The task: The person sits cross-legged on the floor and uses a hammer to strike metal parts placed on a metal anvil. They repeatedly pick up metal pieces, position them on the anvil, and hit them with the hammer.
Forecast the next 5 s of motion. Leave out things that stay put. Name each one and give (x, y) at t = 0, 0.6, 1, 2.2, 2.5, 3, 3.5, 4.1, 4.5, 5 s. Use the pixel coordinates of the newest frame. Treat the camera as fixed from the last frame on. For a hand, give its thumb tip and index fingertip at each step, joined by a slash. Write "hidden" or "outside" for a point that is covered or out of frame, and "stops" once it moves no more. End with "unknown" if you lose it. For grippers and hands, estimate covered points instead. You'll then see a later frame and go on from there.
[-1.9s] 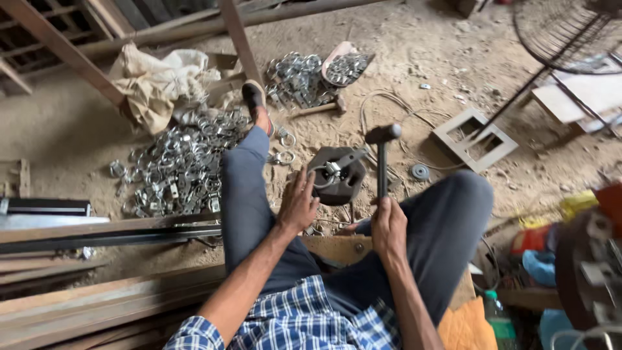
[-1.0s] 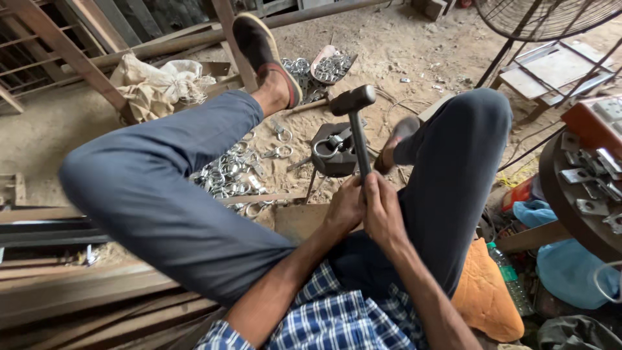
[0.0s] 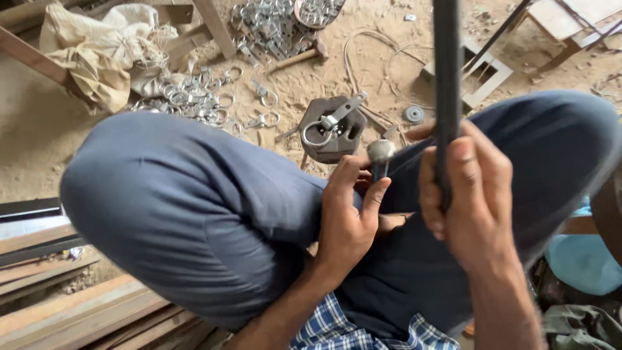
dark-handled sledge hammer: (447, 68) (450, 55) (450, 73) (365, 110) (355, 116) (386, 100) (407, 107) (390, 111) (374, 103) (351, 118)
steel strap bracket with ring: (331, 122) (331, 122) (331, 122) (327, 132) (326, 134) (330, 136) stops
small round-headed metal tool: (380, 160) (349, 112) (345, 139) (342, 141) (342, 141) (345, 149) (349, 166) (266, 312) (293, 301) (293, 301)
left hand: (386, 177)/(376, 160) (356, 118)/(352, 104) (344, 138)/(351, 124) (333, 147)/(304, 107) (332, 149)/(301, 108) (346, 157)/(340, 123) (350, 163)/(347, 153) (293, 262)/(287, 247) (337, 141)/(308, 112) (336, 142)/(306, 114)
right hand: (466, 137)/(413, 137) (454, 110)/(421, 120) (452, 116)/(426, 130) (383, 144)/(383, 154) (376, 142)/(375, 158) (400, 128)/(388, 145) (417, 131)/(402, 147) (403, 137)/(394, 154) (386, 139)/(385, 150) (366, 151)/(377, 153)

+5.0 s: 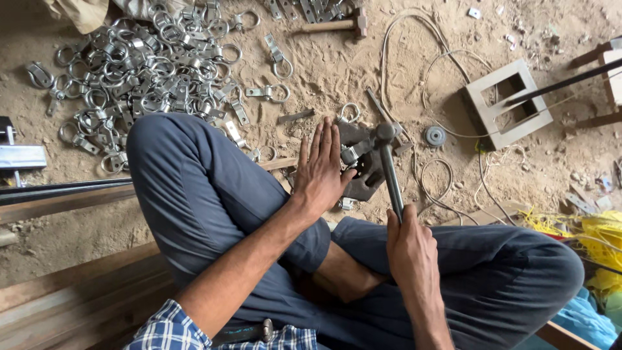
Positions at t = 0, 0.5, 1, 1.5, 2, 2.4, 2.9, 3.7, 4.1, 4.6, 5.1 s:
dark-handled sledge hammer: (388, 160) (439, 160) (460, 155) (427, 171) (462, 186) (432, 186) (409, 193) (391, 165) (368, 153) (369, 160) (374, 158)
steel strap bracket with ring: (352, 152) (357, 152) (354, 156) (352, 152) (377, 154) (352, 146) (331, 150) (317, 132) stops
left hand: (356, 170)/(332, 125) (355, 171)/(331, 125) (354, 173)/(330, 128) (353, 173)/(329, 126) (370, 168)/(371, 145) (353, 156)/(345, 130) (327, 173)/(323, 146) (288, 140)/(303, 114) (298, 142)/(305, 112) (301, 146)/(308, 113) (296, 146)/(304, 117)
right hand: (392, 212)/(403, 216) (411, 212)/(416, 213) (428, 218)/(430, 221) (418, 221)/(404, 235) (454, 224)/(437, 229) (427, 227)/(407, 234) (407, 248)/(380, 251) (378, 220)/(395, 194) (364, 213)/(374, 179) (366, 215)/(375, 185) (369, 214)/(383, 180)

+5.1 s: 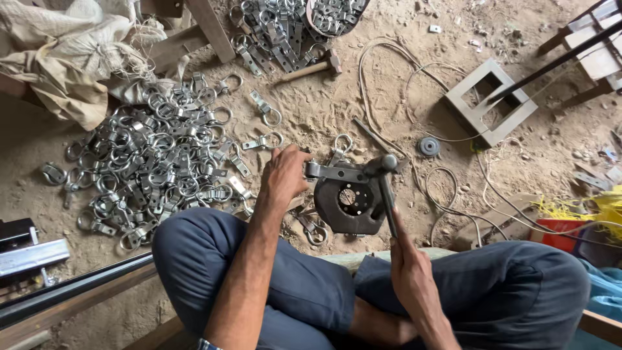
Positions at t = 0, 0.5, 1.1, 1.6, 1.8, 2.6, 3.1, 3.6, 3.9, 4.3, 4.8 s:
dark-handled sledge hammer: (385, 190) (398, 187) (373, 193) (350, 198) (374, 192) (378, 195) (344, 203) (352, 203) (359, 208) (393, 199) (389, 197)
left hand: (306, 188)/(308, 159) (304, 185)/(310, 160) (299, 180)/(312, 161) (300, 171)/(311, 161) (305, 168)/(314, 161) (304, 165)/(308, 160) (296, 177)/(303, 166) (297, 170)/(307, 159) (293, 172)/(305, 153) (291, 168)/(303, 152) (292, 171)/(298, 168)
right hand: (392, 244)/(398, 209) (396, 244)/(407, 212) (387, 247)/(386, 217) (365, 249)/(363, 215) (384, 247)/(387, 216) (384, 252)/(390, 220) (362, 256)/(361, 222) (371, 256)/(372, 221) (377, 257)/(381, 224) (403, 247)/(410, 219) (401, 253)/(408, 220)

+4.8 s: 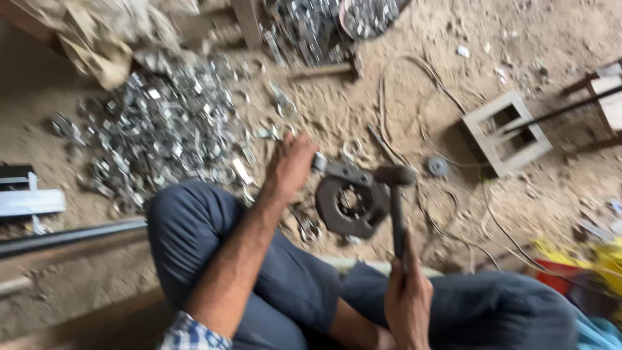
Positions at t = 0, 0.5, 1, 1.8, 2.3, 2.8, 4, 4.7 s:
dark-handled sledge hammer: (397, 202) (387, 194) (384, 197) (378, 197) (378, 196) (379, 198) (385, 202) (417, 198)
left hand: (303, 160)/(310, 158) (310, 154)/(322, 146) (298, 166)/(317, 148) (302, 182)/(314, 147) (305, 192)/(318, 145) (305, 192)/(325, 152) (318, 173)/(307, 144) (303, 149)/(302, 149)
right hand: (398, 260)/(411, 228) (384, 249)/(403, 217) (379, 244)/(397, 223) (372, 248)/(391, 232) (372, 249)/(394, 231) (376, 248)/(392, 232) (379, 243)/(380, 237) (396, 244)/(399, 233)

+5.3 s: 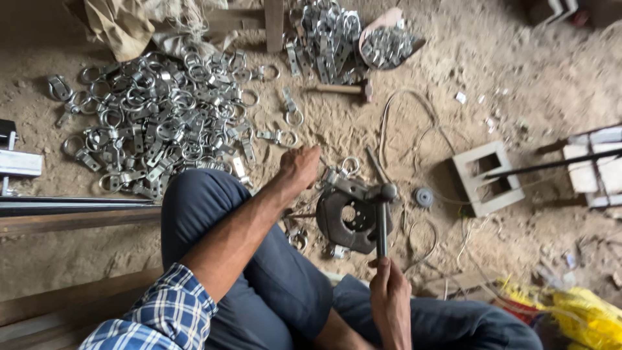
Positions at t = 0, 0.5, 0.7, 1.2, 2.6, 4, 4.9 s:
dark-handled sledge hammer: (382, 216) (414, 208) (366, 212) (463, 212) (466, 203) (466, 210) (445, 213)
steel strap bracket with ring: (336, 181) (343, 179) (339, 175) (344, 180) (345, 183) (347, 178) (350, 184)
left hand: (311, 163)/(308, 160) (319, 160)/(312, 160) (314, 159)/(312, 158) (315, 165)/(312, 160) (318, 162)/(317, 162) (320, 155)/(318, 159) (320, 165)/(315, 166)
right hand: (386, 258)/(373, 266) (389, 252)/(382, 257) (372, 250)/(363, 262) (424, 261)/(411, 267) (423, 257)/(410, 258) (444, 280)/(427, 283) (405, 260)/(392, 268)

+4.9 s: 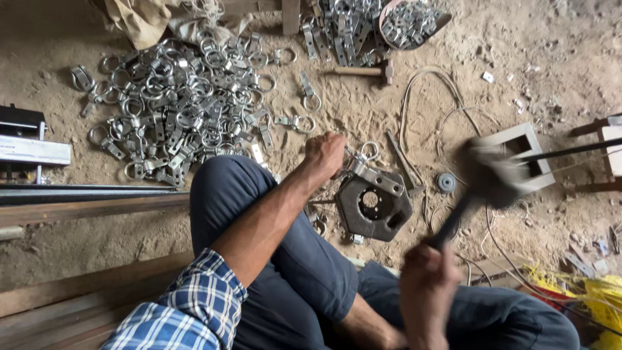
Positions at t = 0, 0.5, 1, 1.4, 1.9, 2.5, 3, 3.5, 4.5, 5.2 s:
dark-handled sledge hammer: (469, 199) (452, 181) (474, 209) (417, 196) (409, 200) (410, 232) (409, 229) (408, 230) (519, 211) (460, 202)
steel strap bracket with ring: (363, 170) (360, 167) (356, 166) (356, 161) (352, 161) (353, 161) (356, 158) (355, 159) (353, 160) (350, 163)
left hand: (334, 151)/(329, 152) (332, 149)/(329, 147) (327, 142)/(327, 146) (330, 140)/(327, 144) (326, 146)/(324, 142) (318, 158)/(327, 130) (312, 147)/(315, 150) (315, 140)/(317, 145) (324, 132)/(323, 129) (320, 136)/(324, 128)
right hand: (428, 246)/(413, 253) (445, 245)/(427, 249) (452, 264)/(432, 264) (416, 248)/(398, 261) (412, 247)/(405, 254) (411, 278)/(393, 292) (410, 273)/(393, 289) (409, 272)/(393, 290) (478, 267)/(458, 272) (450, 257)/(427, 270)

